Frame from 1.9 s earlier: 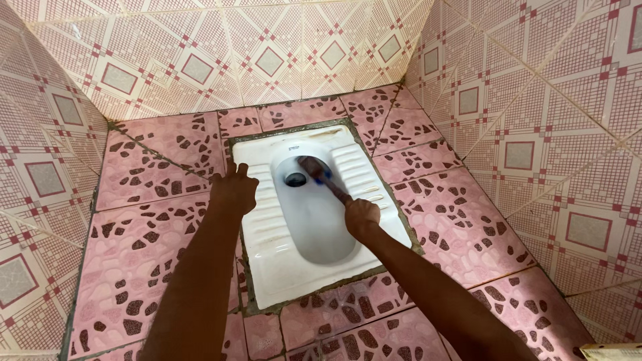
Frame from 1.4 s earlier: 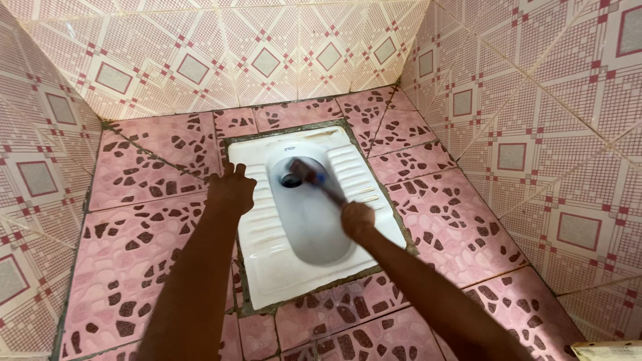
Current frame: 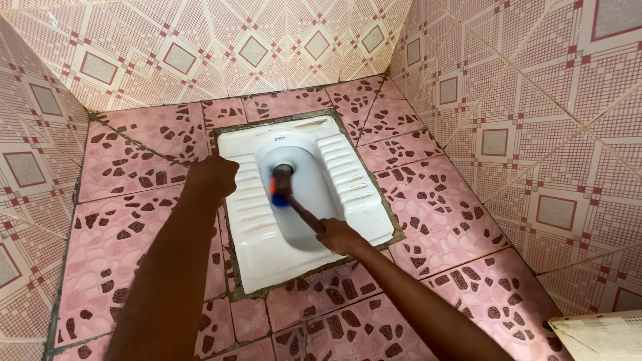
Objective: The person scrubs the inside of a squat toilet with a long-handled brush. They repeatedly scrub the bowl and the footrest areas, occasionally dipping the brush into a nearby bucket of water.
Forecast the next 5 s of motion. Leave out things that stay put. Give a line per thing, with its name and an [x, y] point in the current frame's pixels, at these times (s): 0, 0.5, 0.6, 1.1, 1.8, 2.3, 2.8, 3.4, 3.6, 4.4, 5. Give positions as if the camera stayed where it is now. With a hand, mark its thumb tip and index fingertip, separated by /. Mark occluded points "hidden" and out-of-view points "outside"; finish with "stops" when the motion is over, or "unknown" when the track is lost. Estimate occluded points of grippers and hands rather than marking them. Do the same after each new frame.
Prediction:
long-handled brown toilet brush with blue bristles: [300, 210] [300, 207] [318, 203] [322, 200] [327, 206] [306, 224] [327, 220] [312, 240] [335, 215] [335, 215] [329, 196]
right hand: [322, 235]/[325, 229] [333, 235]/[335, 226] [341, 232]/[344, 223] [335, 232]/[340, 223] [349, 246]/[349, 233] [342, 250]/[335, 231] [359, 253]/[353, 233] [352, 268]/[337, 243] [352, 261]/[351, 224] [351, 270]/[354, 242] [361, 236]/[358, 219]

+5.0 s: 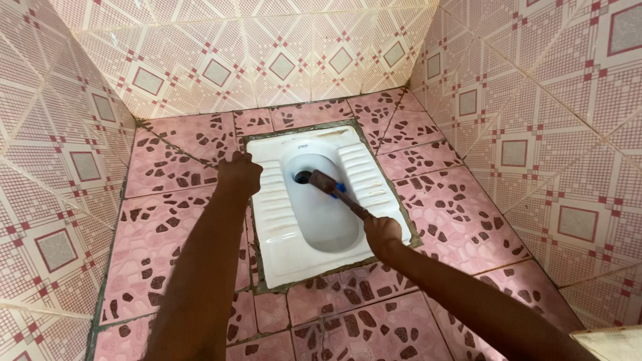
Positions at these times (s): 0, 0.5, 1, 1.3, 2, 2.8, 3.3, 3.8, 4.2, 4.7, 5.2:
long-handled brown toilet brush with blue bristles: [348, 201] [347, 213] [351, 214] [350, 210] [349, 203] [345, 182] [347, 225] [342, 182] [353, 213] [350, 249] [320, 225]
left hand: [249, 176]/[251, 177] [254, 184]/[259, 184] [363, 227]/[366, 239] [358, 224]/[361, 231] [360, 220]/[352, 220] [353, 198]/[348, 194] [349, 255]/[343, 247] [351, 203]/[345, 198] [358, 241]/[355, 238] [341, 284]/[337, 273] [302, 241]/[297, 236]
right hand: [379, 240]/[377, 223] [377, 273]/[360, 229] [357, 254]/[373, 235] [363, 253]/[382, 231] [393, 228]/[397, 223] [389, 236]/[390, 232] [393, 234]/[390, 232] [402, 236]/[400, 234] [402, 236]/[399, 233] [398, 241]/[398, 237] [401, 247]/[399, 242]

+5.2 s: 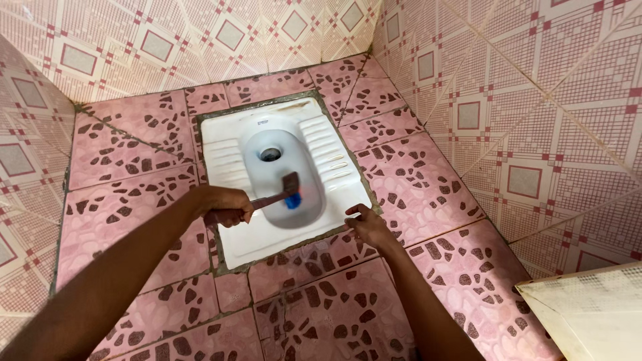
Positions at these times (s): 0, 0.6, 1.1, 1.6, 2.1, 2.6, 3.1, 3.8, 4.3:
long-handled brown toilet brush with blue bristles: [263, 203] [296, 208] [315, 199] [324, 214] [327, 207] [321, 211] [304, 218] [316, 214] [308, 218]
left hand: [245, 219]/[238, 215] [304, 215]/[307, 236] [242, 207]/[247, 205] [224, 203]/[227, 203] [230, 201]/[234, 202] [223, 198]/[228, 197] [220, 193]/[225, 192] [216, 190]/[221, 188] [215, 190]/[223, 187]
right hand: [348, 219]/[348, 214] [305, 213]/[297, 232] [338, 219]/[338, 212] [348, 223]/[348, 230] [342, 209]/[352, 215] [333, 229]/[333, 235] [324, 235]/[320, 239] [336, 232]/[336, 230] [329, 230]/[326, 237]

